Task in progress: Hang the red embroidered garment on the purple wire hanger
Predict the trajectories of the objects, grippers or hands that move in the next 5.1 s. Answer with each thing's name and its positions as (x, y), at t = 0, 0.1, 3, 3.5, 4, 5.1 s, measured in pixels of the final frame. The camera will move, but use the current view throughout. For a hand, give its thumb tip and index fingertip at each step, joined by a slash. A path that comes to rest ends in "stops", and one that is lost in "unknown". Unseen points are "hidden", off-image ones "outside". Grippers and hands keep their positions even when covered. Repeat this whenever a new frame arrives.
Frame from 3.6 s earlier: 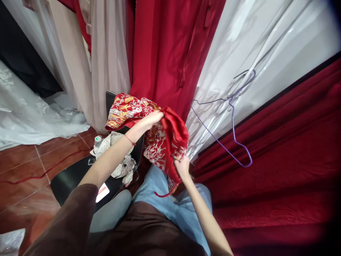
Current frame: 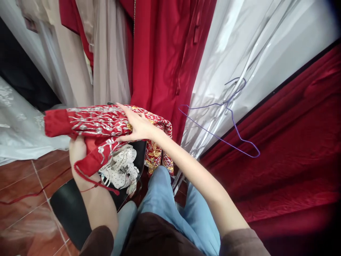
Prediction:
red embroidered skirt with satin lining: (99, 128) (100, 125) (180, 150) (183, 150) (178, 150) (174, 155)
red and gold embroidered top: (159, 146) (159, 146) (150, 166) (150, 109) hidden (138, 121)
right hand: (122, 136)/(118, 107) (112, 134)/(102, 111) (184, 151)/(188, 153) (188, 149)/(189, 150) (182, 149)/(184, 151) (183, 156)/(181, 156)

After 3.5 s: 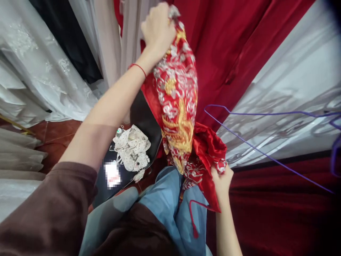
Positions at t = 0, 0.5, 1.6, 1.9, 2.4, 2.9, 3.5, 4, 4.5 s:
red embroidered skirt with satin lining: (205, 164) (197, 160) (190, 165) (197, 173) (195, 175) (193, 176) (195, 172) (200, 184) (228, 197)
red and gold embroidered top: (175, 100) hidden (157, 112) (162, 111) (149, 99) (145, 107) (143, 111) stops
right hand: (212, 164)/(213, 167) (204, 162)/(205, 166) (202, 172)/(199, 169) (210, 180)/(208, 179) (209, 182)/(210, 187) (205, 182)/(204, 184) (211, 179)/(209, 182) (225, 203)/(224, 189) (278, 199)/(268, 186)

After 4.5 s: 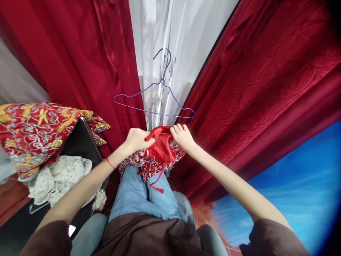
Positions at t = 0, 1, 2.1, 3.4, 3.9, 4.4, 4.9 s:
red embroidered skirt with satin lining: (157, 151) (161, 146) (158, 143) (163, 150) (166, 153) stops
purple wire hanger: (159, 98) (158, 103) (155, 102) (163, 104) stops
left hand: (152, 138)/(146, 140) (141, 122)/(140, 125) (144, 126)/(144, 127) (149, 129)/(149, 130) (148, 129)/(148, 130) (149, 130)/(150, 131) (146, 129)/(147, 132)
right hand: (174, 133)/(170, 130) (200, 134)/(197, 135) (192, 101)/(190, 101) (192, 129)/(195, 130) (198, 136)/(197, 136) (201, 119)/(206, 120) (212, 116)/(216, 117)

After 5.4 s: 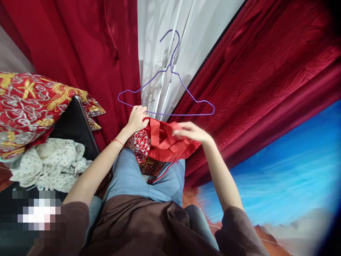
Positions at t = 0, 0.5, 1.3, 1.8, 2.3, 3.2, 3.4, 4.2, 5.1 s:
red embroidered skirt with satin lining: (160, 144) (160, 143) (159, 149) (159, 149) (158, 149) (164, 144) (162, 146) (163, 142) (165, 138)
purple wire hanger: (168, 92) (170, 93) (166, 91) (166, 91) (165, 90) (160, 85) stops
left hand: (147, 118)/(146, 122) (146, 118)/(145, 123) (148, 123)/(148, 120) (148, 123)/(147, 120) (148, 122)/(147, 120) (138, 120)/(141, 116) (132, 127)/(130, 125) (135, 130)/(135, 125) (145, 120)/(141, 123)
right hand: (172, 135)/(172, 135) (162, 125)/(161, 126) (165, 142)/(163, 136) (159, 139)/(157, 137) (166, 170)/(165, 165) (195, 129)/(194, 132) unknown

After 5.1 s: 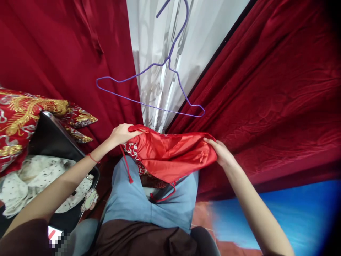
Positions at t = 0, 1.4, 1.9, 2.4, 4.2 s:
red embroidered skirt with satin lining: (168, 154) (162, 137) (155, 136) (156, 137) (145, 137)
purple wire hanger: (161, 85) (161, 85) (153, 88) (153, 89) (155, 97)
left hand: (142, 131)/(138, 133) (128, 100)/(128, 103) (100, 91)/(116, 93) (116, 97)/(124, 106) unknown
right hand: (202, 139)/(203, 143) (208, 108)/(213, 108) (209, 98)/(214, 95) (198, 79)/(196, 77) (187, 94)/(186, 100)

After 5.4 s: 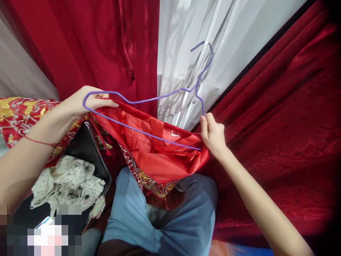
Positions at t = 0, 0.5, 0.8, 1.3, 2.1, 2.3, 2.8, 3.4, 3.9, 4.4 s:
red embroidered skirt with satin lining: (157, 155) (163, 153) (167, 153) (178, 161) (168, 152) (166, 150) (168, 146) (167, 152) stops
purple wire hanger: (173, 114) (178, 115) (179, 114) (182, 115) (185, 114) (183, 110) (186, 110) (189, 105) (192, 104) (192, 106)
right hand: (200, 118)/(199, 125) (203, 119)/(203, 126) (202, 119)/(206, 130) (204, 123)/(205, 131) (206, 127)/(204, 120) (196, 139)/(200, 117) (208, 148)/(199, 142) (171, 116)/(180, 124) (152, 111)/(160, 117) (212, 131)/(216, 137)

